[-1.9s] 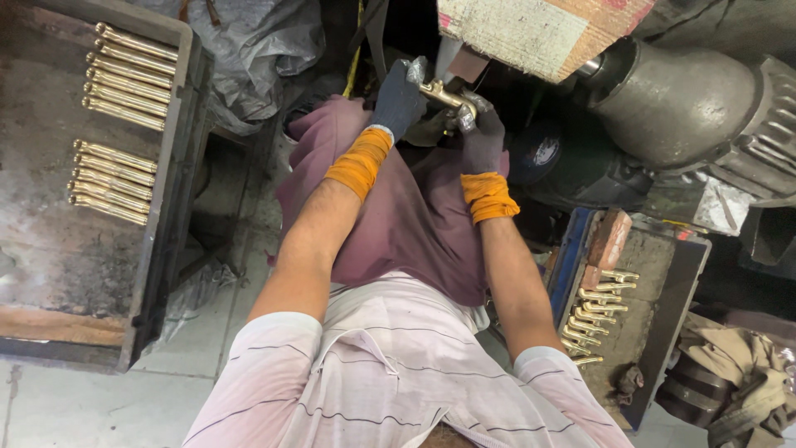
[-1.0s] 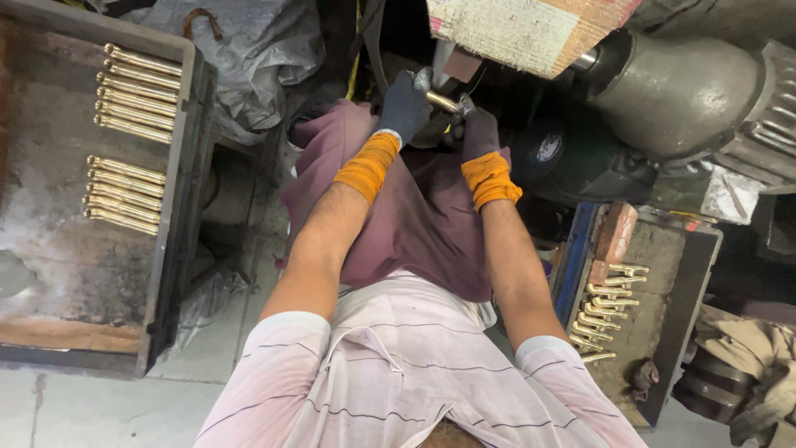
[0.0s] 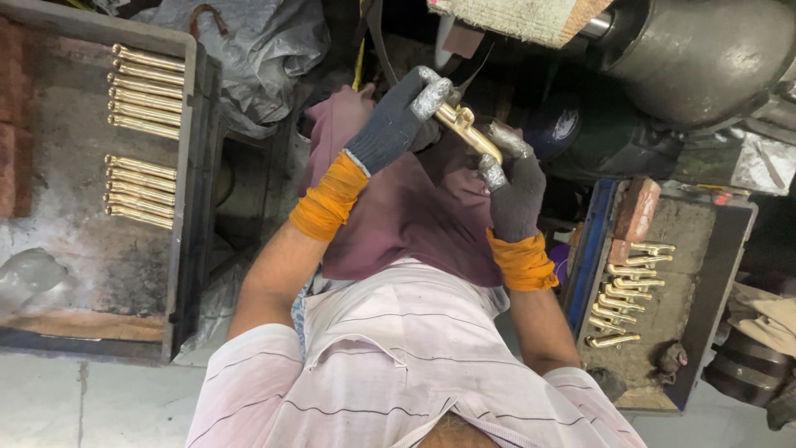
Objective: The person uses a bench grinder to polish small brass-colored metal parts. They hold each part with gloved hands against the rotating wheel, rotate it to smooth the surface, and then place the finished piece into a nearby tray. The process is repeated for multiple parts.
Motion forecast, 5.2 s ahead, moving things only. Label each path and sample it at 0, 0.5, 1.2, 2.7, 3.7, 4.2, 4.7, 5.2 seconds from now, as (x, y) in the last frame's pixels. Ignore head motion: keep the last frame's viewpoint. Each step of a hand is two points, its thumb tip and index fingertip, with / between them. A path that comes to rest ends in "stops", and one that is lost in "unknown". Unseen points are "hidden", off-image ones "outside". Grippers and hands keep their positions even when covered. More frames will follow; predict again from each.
brass handle-shaped part: (466, 131) (492, 135) (453, 114) (393, 81) (440, 97) (456, 103) (457, 82) (450, 85)
reddish-brown polishing compound bar: (637, 209) (637, 209) (637, 209) (464, 99) (655, 183) (684, 212) stops
left hand: (438, 95)/(442, 95) (478, 109)/(481, 80) (438, 111)/(440, 92) (393, 82)/(397, 75) (423, 83)/(424, 73) (433, 89)/(437, 80) (446, 83)/(442, 63) (424, 64)/(428, 74)
right hand: (484, 156)/(492, 130) (491, 153)/(470, 137) (565, 166)/(581, 152) (431, 114)/(449, 86) (626, 186)/(651, 180) (525, 144)/(533, 127) (485, 93)/(475, 82) (481, 94)/(474, 94)

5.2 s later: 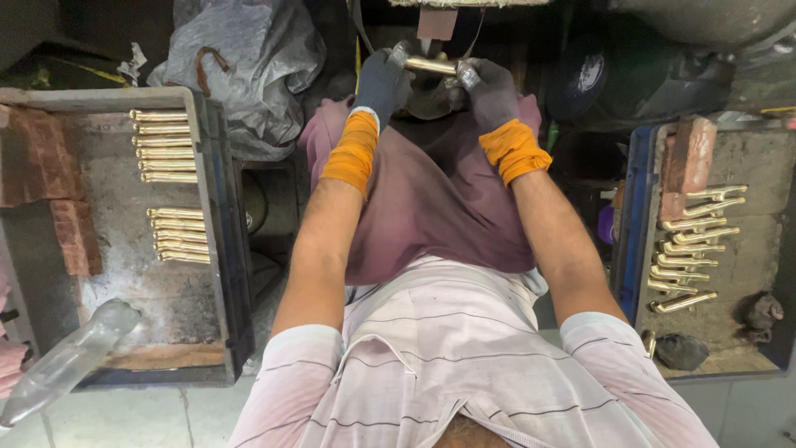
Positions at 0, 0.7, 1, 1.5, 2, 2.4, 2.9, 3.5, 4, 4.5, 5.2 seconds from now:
brass handle-shaped part: (430, 65) (436, 65) (432, 70) (427, 70) (434, 66) (431, 63) (422, 54) (425, 76) (423, 78) (422, 74) (414, 72)
left hand: (401, 50)/(408, 59) (412, 52)/(409, 50) (405, 48)/(409, 56) (417, 44)/(409, 30) (412, 35)/outside (410, 17)/(404, 13) (397, 19)/(388, 21) (425, 110)/(421, 109) (427, 100)/(424, 105) (421, 92)/(410, 84) (392, 68)/(383, 59)
right hand: (462, 67)/(455, 69) (463, 68)/(457, 63) (464, 65)/(455, 74) (444, 104)/(438, 100) (435, 91)/(433, 85) (442, 86)/(435, 90) (447, 67)/(439, 75) (444, 43)/(439, 27) (445, 47)/(438, 42) (457, 56)/(454, 40) (446, 73)/(446, 58)

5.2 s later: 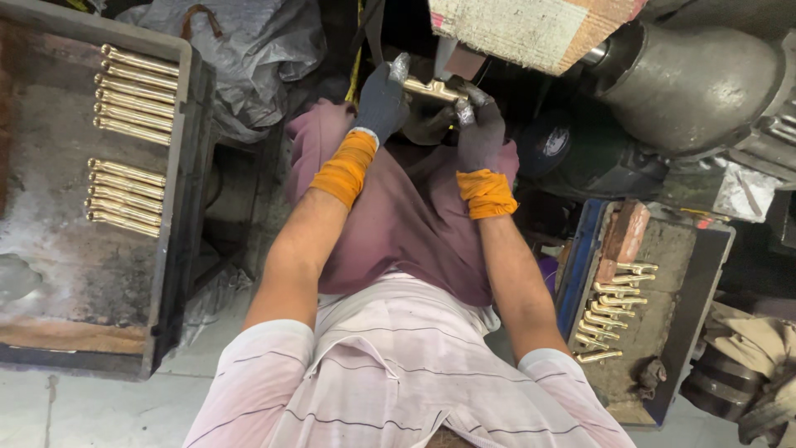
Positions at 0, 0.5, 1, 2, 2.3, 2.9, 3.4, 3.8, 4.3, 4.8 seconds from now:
brass handle-shaped part: (429, 91) (424, 97) (435, 89) (434, 98) (437, 97) (439, 93) (438, 93) (425, 94) (444, 140) (445, 154)
left hand: (407, 81)/(400, 70) (414, 81)/(408, 90) (417, 68)/(417, 74) (431, 95)/(420, 84) (431, 94)/(425, 87) (435, 88)/(431, 88) (433, 89)/(429, 92) (419, 80)/(410, 79) (422, 106)/(435, 106) (429, 139)/(439, 119)
right hand: (461, 101)/(464, 87) (448, 99)/(439, 102) (458, 100)/(452, 91) (449, 112)/(445, 100) (454, 104)/(449, 103) (458, 102)/(455, 102) (449, 102)/(446, 105) (444, 100)/(444, 100) (475, 176)/(479, 156) (478, 195)/(494, 171)

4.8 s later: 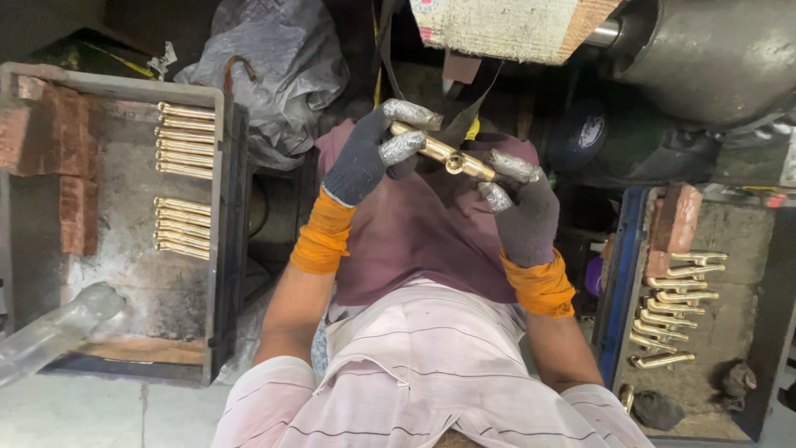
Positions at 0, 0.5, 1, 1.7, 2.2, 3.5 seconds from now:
brass handle-shaped part: (442, 151) (432, 96) (431, 92) (430, 97) (431, 101) (436, 92)
left hand: (420, 139)/(428, 118) (416, 102)/(415, 83) (409, 93)/(410, 81) (409, 116)/(409, 74) (412, 116)/(403, 83) (425, 96)/(416, 77)
right hand: (484, 186)/(497, 161) (463, 107)/(468, 85) (463, 105)/(466, 88) (462, 103)/(464, 94) (457, 102)/(459, 101) (466, 100)/(466, 86)

